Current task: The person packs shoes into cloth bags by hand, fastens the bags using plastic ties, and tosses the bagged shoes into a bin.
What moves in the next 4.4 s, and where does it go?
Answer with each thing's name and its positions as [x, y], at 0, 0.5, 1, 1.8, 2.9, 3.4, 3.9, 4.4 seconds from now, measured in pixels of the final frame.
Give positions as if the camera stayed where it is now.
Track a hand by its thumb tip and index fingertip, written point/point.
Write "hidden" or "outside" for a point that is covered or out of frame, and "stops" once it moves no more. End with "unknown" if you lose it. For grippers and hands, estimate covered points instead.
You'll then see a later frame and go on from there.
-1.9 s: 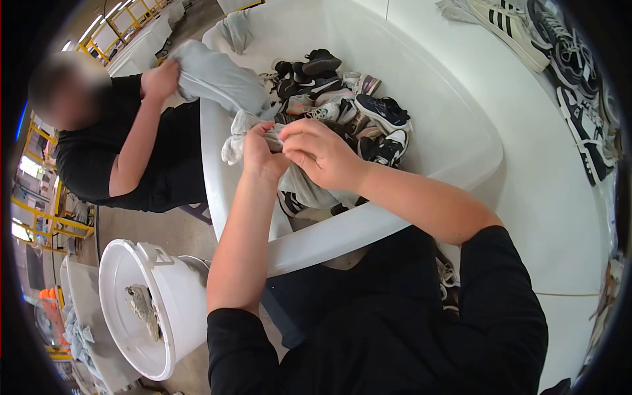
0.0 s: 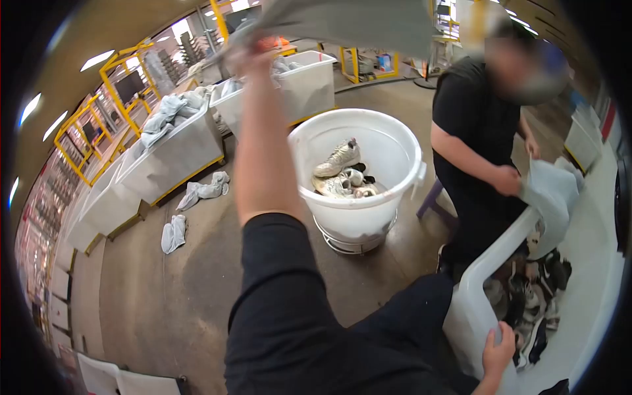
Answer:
light grey cloth bag with tied neck: [341, 25] [232, 129] [184, 204] hidden hidden hidden hidden hidden
light grey zippered cloth bag: hidden hidden hidden [525, 295] [497, 294] [518, 296] [559, 304] [557, 320]
left hand: [242, 46]/[251, 39] [218, 185]/[225, 184] [285, 205]/[289, 205] [513, 251]/[516, 247] [542, 254]/[545, 256] [540, 266]/[544, 260] [534, 306]/[541, 297] [547, 271]/[542, 268]
right hand: [495, 334]/[502, 326] [495, 329]/[502, 323] [495, 330]/[502, 323] [512, 350]/[509, 356] [483, 308]/[485, 305] [524, 300]/[524, 296] [579, 294]/[580, 290] unknown

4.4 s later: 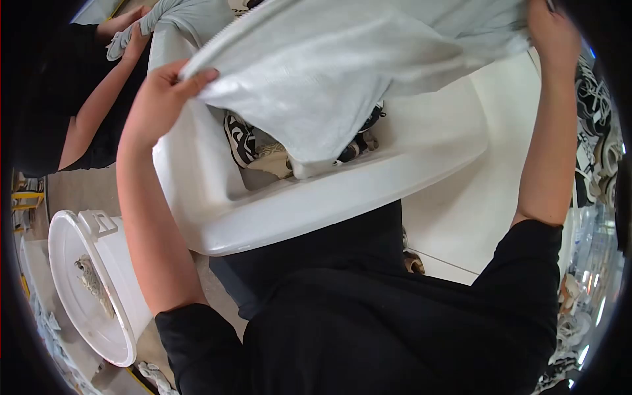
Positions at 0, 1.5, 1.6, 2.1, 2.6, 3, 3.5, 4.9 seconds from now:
light grey zippered cloth bag: [336, 74] [186, 156] [185, 159] [179, 167] [183, 167] [182, 165] [180, 156] [172, 165]
white sneaker with pink stripe: hidden hidden hidden hidden [345, 96] [351, 101] [349, 97] [314, 118]
black sneaker with cream sole and white tag: [322, 154] [322, 154] [322, 154] [324, 138] [307, 136] [270, 139] stops
black and white Nike sneaker: [356, 113] [356, 113] [356, 113] [377, 110] [364, 130] stops
left hand: [212, 71]/[210, 76] [161, 194]/[158, 179] [159, 193]/[157, 180] [155, 204]/[153, 191] [153, 204]/[151, 191] [154, 207]/[150, 193] [157, 179]/[158, 183] [153, 177]/[154, 185]

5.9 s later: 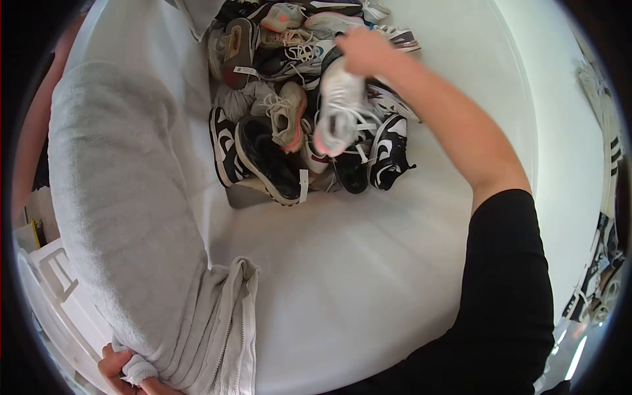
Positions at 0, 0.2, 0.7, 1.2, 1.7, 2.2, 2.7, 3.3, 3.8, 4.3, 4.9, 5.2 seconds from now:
light grey zippered cloth bag: [138, 227] [140, 225] [132, 250] [132, 321] [155, 372] hidden hidden hidden hidden outside [397, 391] [356, 393]
white sneaker with pink stripe: [286, 116] [282, 115] [272, 114] [316, 137] [466, 210] [485, 292] [492, 349] [435, 391] outside hidden hidden hidden
white sneaker with pink stripe: [341, 107] [291, 113] [305, 101] [342, 107] [526, 226] [544, 313] [544, 370] [498, 340] [498, 340] [498, 339] [499, 337] [496, 304]
left hand: [130, 364]/[121, 353] [129, 361]/[125, 353] [135, 361]/[130, 357] [136, 366]/[132, 364] unknown
right hand: [348, 72]/[334, 54] [306, 135]/[299, 107] [288, 151]/[281, 134] [359, 164]/[340, 141] [520, 292]/[522, 236] [514, 358]/[521, 331] outside/[534, 373] [500, 351]/[534, 319] [410, 391]/[414, 374] outside [501, 363]/[514, 360] [508, 335]/[528, 320]

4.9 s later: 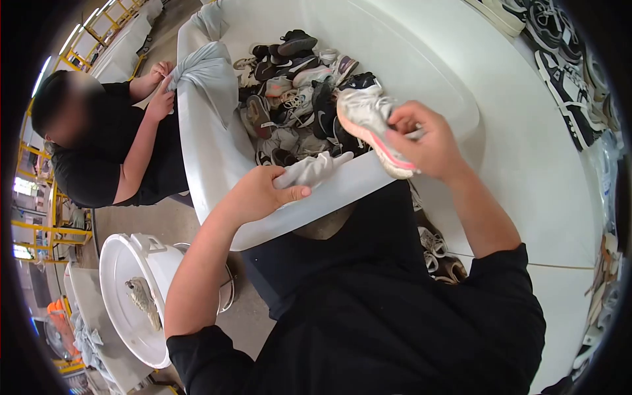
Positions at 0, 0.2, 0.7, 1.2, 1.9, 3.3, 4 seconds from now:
light grey zippered cloth bag: [301, 173] [273, 167] [259, 133] [308, 129] [330, 114] [324, 73] [277, 120]
white sneaker with pink stripe: [377, 130] [383, 127] [358, 114] hidden hidden hidden hidden
left hand: [302, 181]/[283, 193] [252, 134]/[257, 150] [243, 72]/[248, 69] [340, 103]/[339, 109] [315, 84]/[322, 89] [240, 152]/[241, 147] [136, 175]/[144, 163]
right hand: [391, 141]/[394, 129] [416, 139]/[425, 118] [395, 133]/[399, 93] [281, 133]/[265, 122] [286, 141]/[290, 134] unknown

